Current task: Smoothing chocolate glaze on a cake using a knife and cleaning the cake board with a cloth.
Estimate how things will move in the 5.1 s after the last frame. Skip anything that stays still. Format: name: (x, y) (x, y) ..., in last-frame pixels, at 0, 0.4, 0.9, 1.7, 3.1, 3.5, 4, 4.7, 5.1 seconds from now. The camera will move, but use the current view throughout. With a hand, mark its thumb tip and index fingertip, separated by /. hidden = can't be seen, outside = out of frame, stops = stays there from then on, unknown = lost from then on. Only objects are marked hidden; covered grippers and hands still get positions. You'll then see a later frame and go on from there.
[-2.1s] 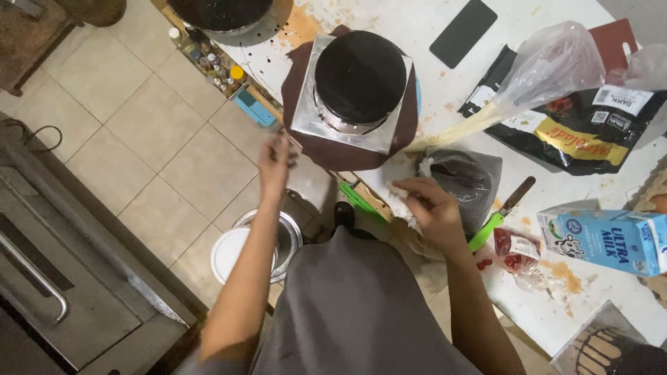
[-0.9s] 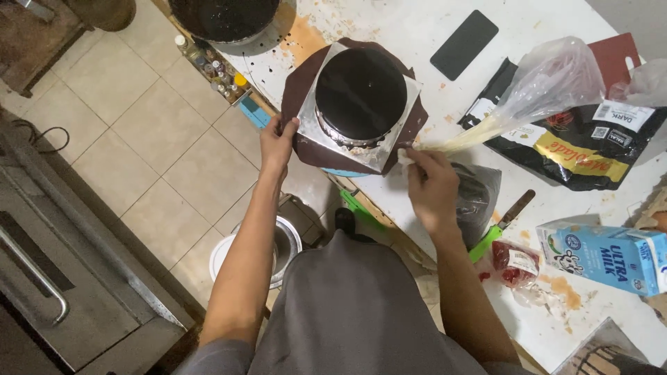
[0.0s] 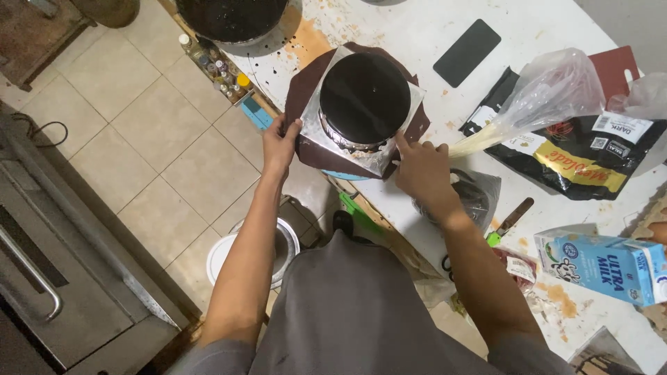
crumpled white wiping cloth: hidden hidden hidden hidden hidden (402, 259) (412, 171) (420, 140) (431, 110)
left hand: (302, 119)/(295, 111) (301, 119)/(295, 110) (303, 124)/(296, 115) (310, 143)/(299, 134) (333, 164)/(311, 153) (331, 162)/(308, 148) (311, 142)/(292, 126) (309, 139)/(289, 121) (307, 139)/(289, 121)
right hand: (403, 169)/(396, 135) (400, 174)/(393, 143) (393, 178)/(382, 154) (379, 184)/(370, 154) unknown

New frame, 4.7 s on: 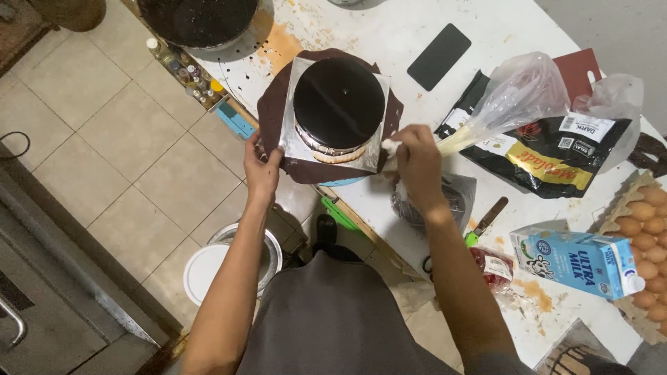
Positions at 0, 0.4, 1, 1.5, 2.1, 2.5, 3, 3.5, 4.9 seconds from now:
crumpled white wiping cloth: (391, 147) (401, 117) (389, 109) (387, 110) (390, 99) (388, 103) (384, 126) (376, 141) (359, 173)
left hand: (280, 147)/(260, 130) (279, 148)/(259, 129) (278, 149)/(262, 131) (277, 146)/(270, 133) (274, 140)/(266, 127) (274, 138)/(266, 126) (275, 140)/(268, 127) (280, 147)/(273, 136) (297, 167)/(285, 161)
right hand: (401, 143)/(390, 141) (400, 120)/(401, 112) (392, 113)/(385, 101) (386, 118)/(382, 124) (397, 107)/(386, 102) (388, 108)/(381, 108) (385, 127)/(379, 135) (379, 147)/(372, 149) (368, 171)/(354, 164)

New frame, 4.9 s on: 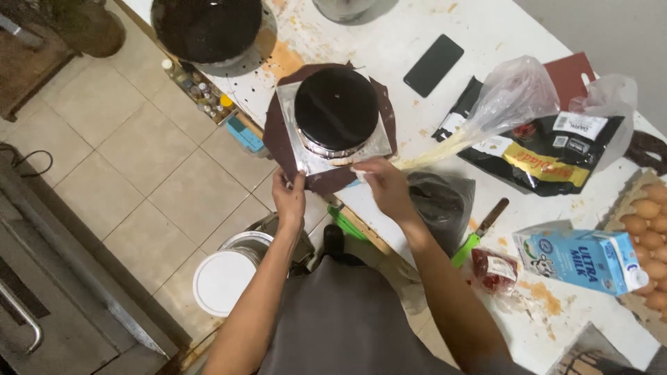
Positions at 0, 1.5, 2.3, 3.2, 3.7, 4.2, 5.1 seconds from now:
crumpled white wiping cloth: (360, 172) (315, 212) (348, 210) (384, 151) (373, 153) (367, 157) (373, 172)
left hand: (301, 169)/(289, 163) (311, 220)/(311, 218) (339, 210)/(340, 201) (298, 169)/(279, 161) (306, 175)/(298, 172) (311, 178)/(302, 176) (322, 181)/(311, 181)
right hand: (368, 170)/(355, 164) (327, 221)/(332, 218) (342, 197)/(345, 197) (372, 145)/(378, 145) (372, 158)/(368, 149) (367, 164)/(359, 154) (372, 171)/(370, 165)

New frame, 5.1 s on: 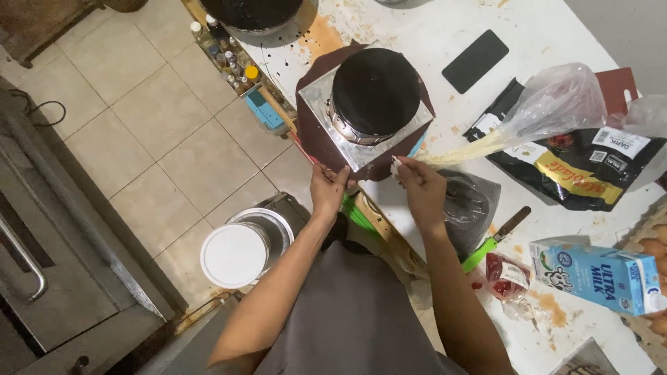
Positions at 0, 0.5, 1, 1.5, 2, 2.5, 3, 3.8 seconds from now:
crumpled white wiping cloth: (396, 166) (392, 146) (386, 152) (352, 174) (462, 133) (445, 125) (445, 125) hidden
left hand: (345, 168)/(332, 168) (351, 171)/(341, 173) (351, 172)/(341, 173) (348, 179)/(336, 174) (279, 233)/(280, 226) (245, 269)/(247, 262) (201, 331)/(206, 319) (173, 352)/(176, 347)
right hand: (399, 164)/(398, 158) (399, 145)/(393, 141) (390, 153)/(384, 149) (363, 173)/(357, 164) (466, 135)/(468, 126) (388, 184)/(395, 158) (386, 148)/(424, 142) (274, 247)/(279, 230)

